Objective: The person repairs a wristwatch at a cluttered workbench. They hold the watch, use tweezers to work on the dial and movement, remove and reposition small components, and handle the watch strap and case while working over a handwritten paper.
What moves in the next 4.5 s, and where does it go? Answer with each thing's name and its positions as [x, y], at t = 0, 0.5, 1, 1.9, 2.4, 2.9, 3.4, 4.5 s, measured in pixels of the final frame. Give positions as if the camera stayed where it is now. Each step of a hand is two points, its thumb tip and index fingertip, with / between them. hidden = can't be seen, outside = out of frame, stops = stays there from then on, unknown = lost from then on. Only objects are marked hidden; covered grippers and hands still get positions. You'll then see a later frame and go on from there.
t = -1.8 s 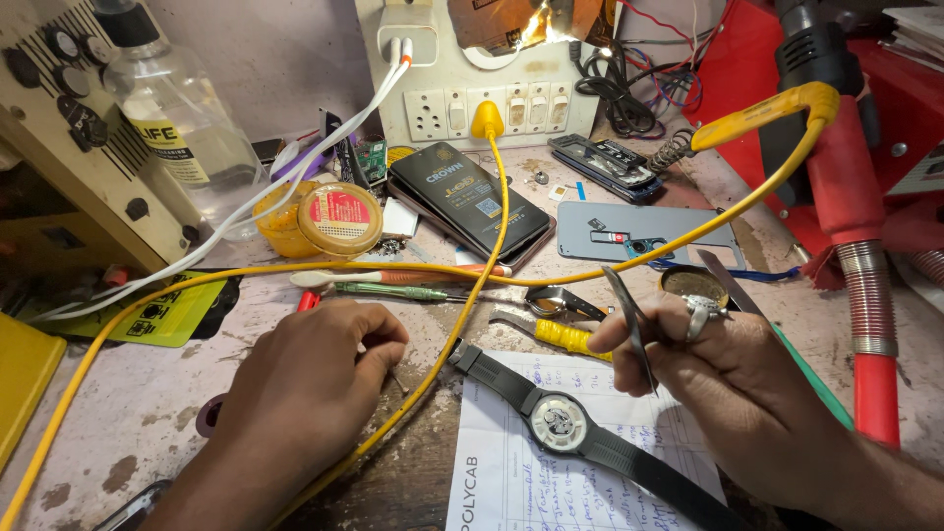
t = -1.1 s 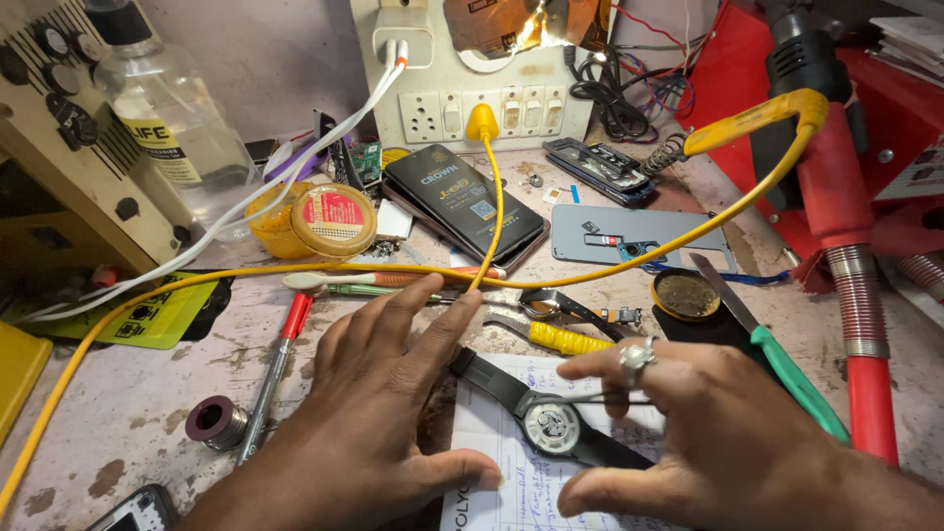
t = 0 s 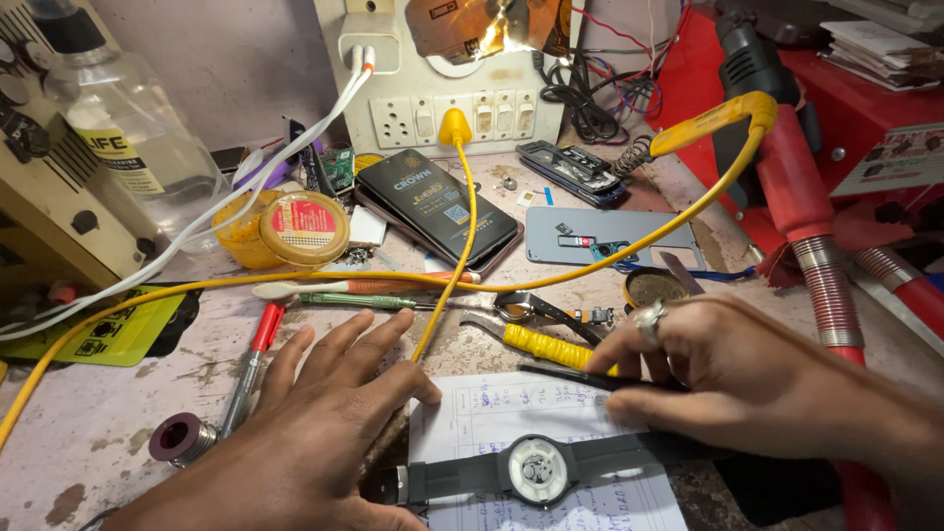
black wristwatch case with strap: [537, 469] [537, 469] [538, 468] [536, 446] [534, 435] [535, 436] [534, 437] [530, 428]
metal tweezers: [597, 379] [568, 343] [560, 344] [663, 395] [692, 414] [650, 472] [596, 463] [584, 476]
watch movement with black dial: [537, 469] [537, 469] [538, 468] [536, 446] [533, 435] [535, 436] [533, 437] [529, 426]
yellow-handled pry tool: [543, 345] [531, 327] stops
left hand: [412, 530]/[412, 371] outside/[432, 389] outside/[507, 434] [532, 489]/[509, 430] [536, 474]/[507, 429] [536, 479]/[504, 433] [536, 479]/[504, 431] [525, 483]/[503, 407]
right hand: [617, 408]/[597, 365] [585, 361]/[581, 323] [588, 373]/[590, 344] [633, 412]/[649, 365] [618, 437]/[605, 387] [623, 502]/[621, 472] [649, 529]/[629, 494] [676, 514]/[625, 488]

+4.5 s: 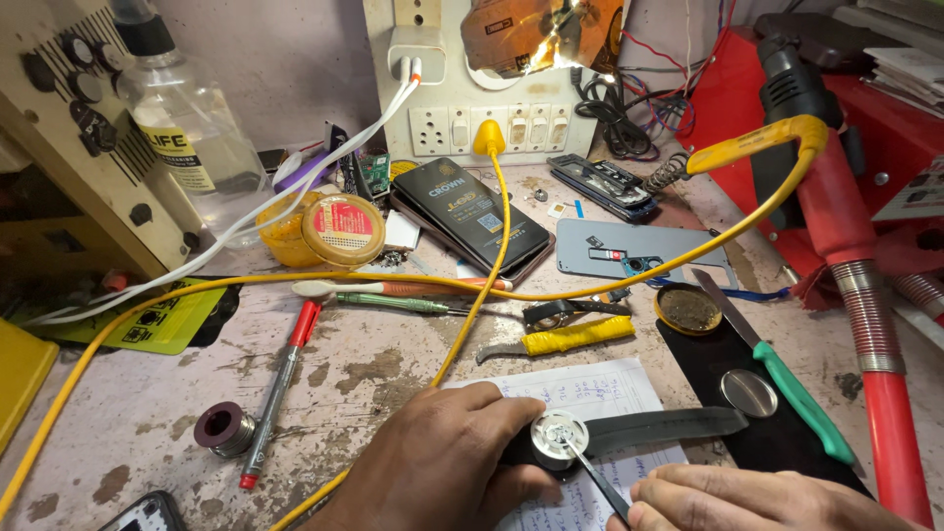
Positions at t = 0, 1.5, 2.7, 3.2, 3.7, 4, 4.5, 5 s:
black wristwatch case with strap: [558, 438] [555, 448] [562, 430] [540, 423] [546, 406] stops
metal tweezers: [608, 490] [621, 477] [647, 420] [697, 425] [681, 476] [718, 476] [704, 458] [663, 459]
watch movement with black dial: [558, 435] [554, 448] hidden [543, 478] [541, 481] [546, 482] [548, 483] [574, 489]
white plastic spacer ring: [559, 432] [598, 368] stops
left hand: [554, 492]/[532, 415] [548, 502]/[540, 420] [549, 499]/[541, 474] [545, 527]/[494, 470] [547, 530]/[509, 450] [530, 507]/[525, 438] [549, 515]/[543, 427] [585, 518]/[563, 425]
right hand: outside/[651, 505] outside/[670, 505] [606, 457]/[599, 416] [632, 421]/[602, 357] [617, 478]/[581, 439] [629, 456]/[594, 426] [625, 458]/[582, 405] [611, 486]/[614, 475]

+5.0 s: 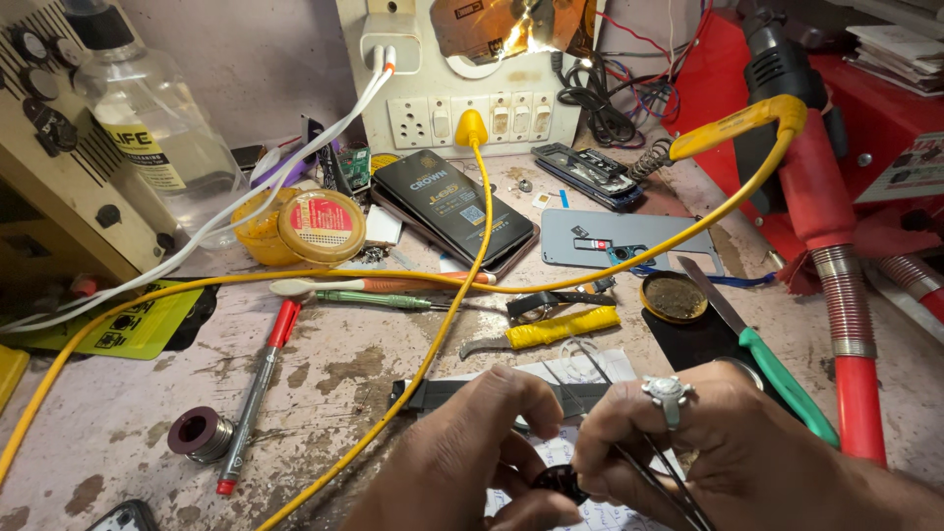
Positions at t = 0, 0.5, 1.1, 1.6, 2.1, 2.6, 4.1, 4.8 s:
metal tweezers: [649, 450] [676, 426] [729, 434] [724, 437] [724, 448] [725, 452] stops
watch movement with black dial: [559, 484] [569, 447] [520, 398] [538, 418] [543, 429] stops
left hand: [571, 512]/[547, 419] [570, 498]/[575, 406] [545, 449]/[518, 372] [557, 470]/[531, 393] [558, 477]/[537, 403] [560, 479]/[539, 404] [564, 473]/[527, 402] [563, 479]/[528, 408]
right hand: [597, 479]/[600, 467] [607, 434]/[604, 407] [622, 452]/[603, 382] [613, 466]/[610, 411] [612, 468]/[613, 422] [616, 469]/[614, 435] stops

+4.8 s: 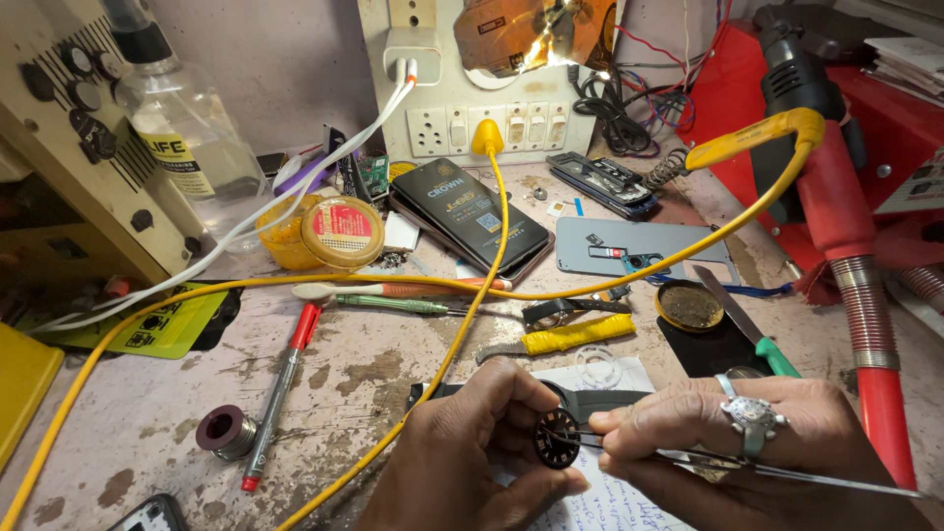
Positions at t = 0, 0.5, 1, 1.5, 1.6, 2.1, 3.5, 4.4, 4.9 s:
metal tweezers: [740, 465] [734, 458] [731, 447] [729, 441] [726, 441] [721, 426] [708, 465] [687, 476] [660, 473]
left hand: [578, 485]/[543, 413] [578, 486]/[542, 414] [577, 485]/[542, 417] [576, 485]/[544, 419] [575, 486]/[545, 418] [574, 485]/[546, 419] [582, 462]/[541, 399] stops
right hand: [629, 472]/[632, 447] [625, 472]/[632, 443] [624, 472]/[630, 441] [623, 470]/[626, 438] [622, 470]/[624, 438] [619, 462]/[614, 436] [627, 479]/[633, 446] [634, 500]/[636, 472] [648, 511]/[648, 491]

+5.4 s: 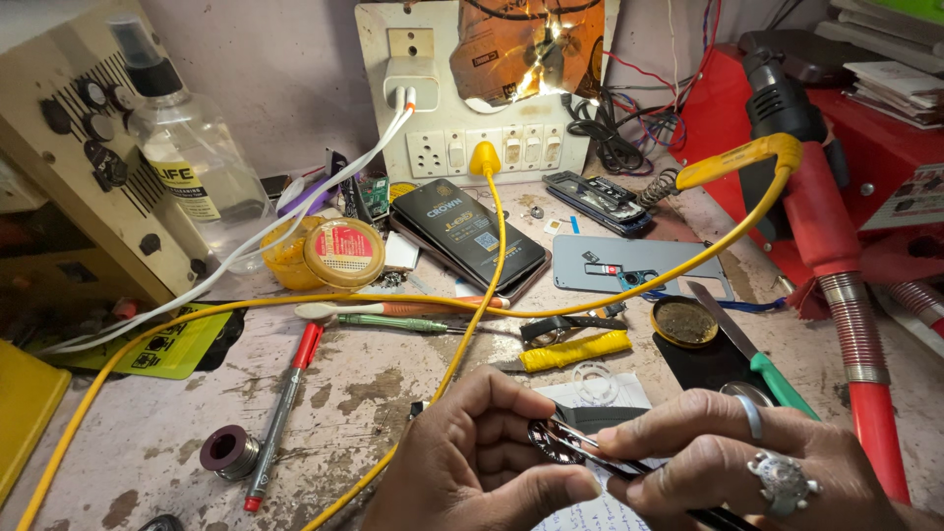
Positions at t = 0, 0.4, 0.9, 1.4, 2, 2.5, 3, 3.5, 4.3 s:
metal tweezers: [656, 484] [657, 476] [650, 467] [632, 462] [627, 467] [604, 470] [594, 481] [570, 474] [566, 472]
watch movement with black dial: [556, 441] [560, 437] [562, 434] [560, 432] [557, 432] [550, 437] [546, 447] [550, 460] [543, 458]
left hand: [580, 483]/[548, 415] [569, 477]/[559, 410] [550, 450]/[578, 402] [542, 441]/[580, 402] [542, 437]/[579, 409] [541, 431]/[571, 421] [547, 458]/[571, 437] [556, 503]/[562, 443] [549, 492]/[561, 440]
right hand: outside/[653, 507] [662, 518]/[669, 504] [679, 518]/[684, 506] [680, 526]/[673, 501] outside/[650, 498] [643, 507]/[605, 461] [630, 515]/[595, 467] outside/[595, 485] [626, 526]/[597, 471]

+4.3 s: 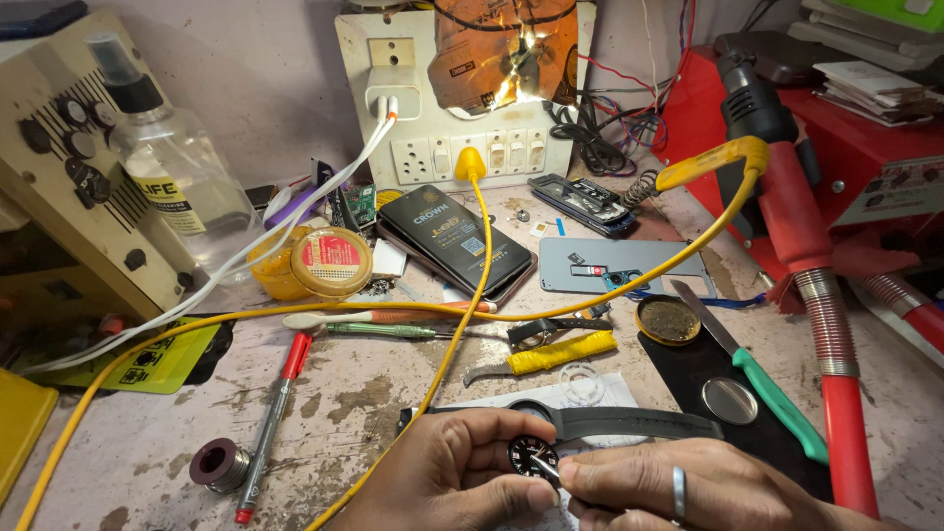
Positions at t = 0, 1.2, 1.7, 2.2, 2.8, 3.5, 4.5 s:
metal tweezers: [553, 472] [550, 444] [549, 446] [542, 437] [566, 448] [559, 450] [567, 454]
watch movement with black dial: [533, 459] [523, 423] [522, 424] [521, 421] [520, 420] [521, 424] [523, 429]
left hand: [538, 493]/[550, 441] [531, 446]/[536, 402] [529, 442]/[535, 404] [527, 441]/[533, 399] [523, 441]/[533, 398] [522, 442]/[532, 398] [513, 437]/[536, 407]
right hand: [612, 524]/[582, 471] [583, 498]/[577, 480] [581, 501]/[557, 445] [579, 497]/[559, 440] [605, 458]/[556, 451] [595, 506]/[579, 482] [613, 477]/[567, 458]

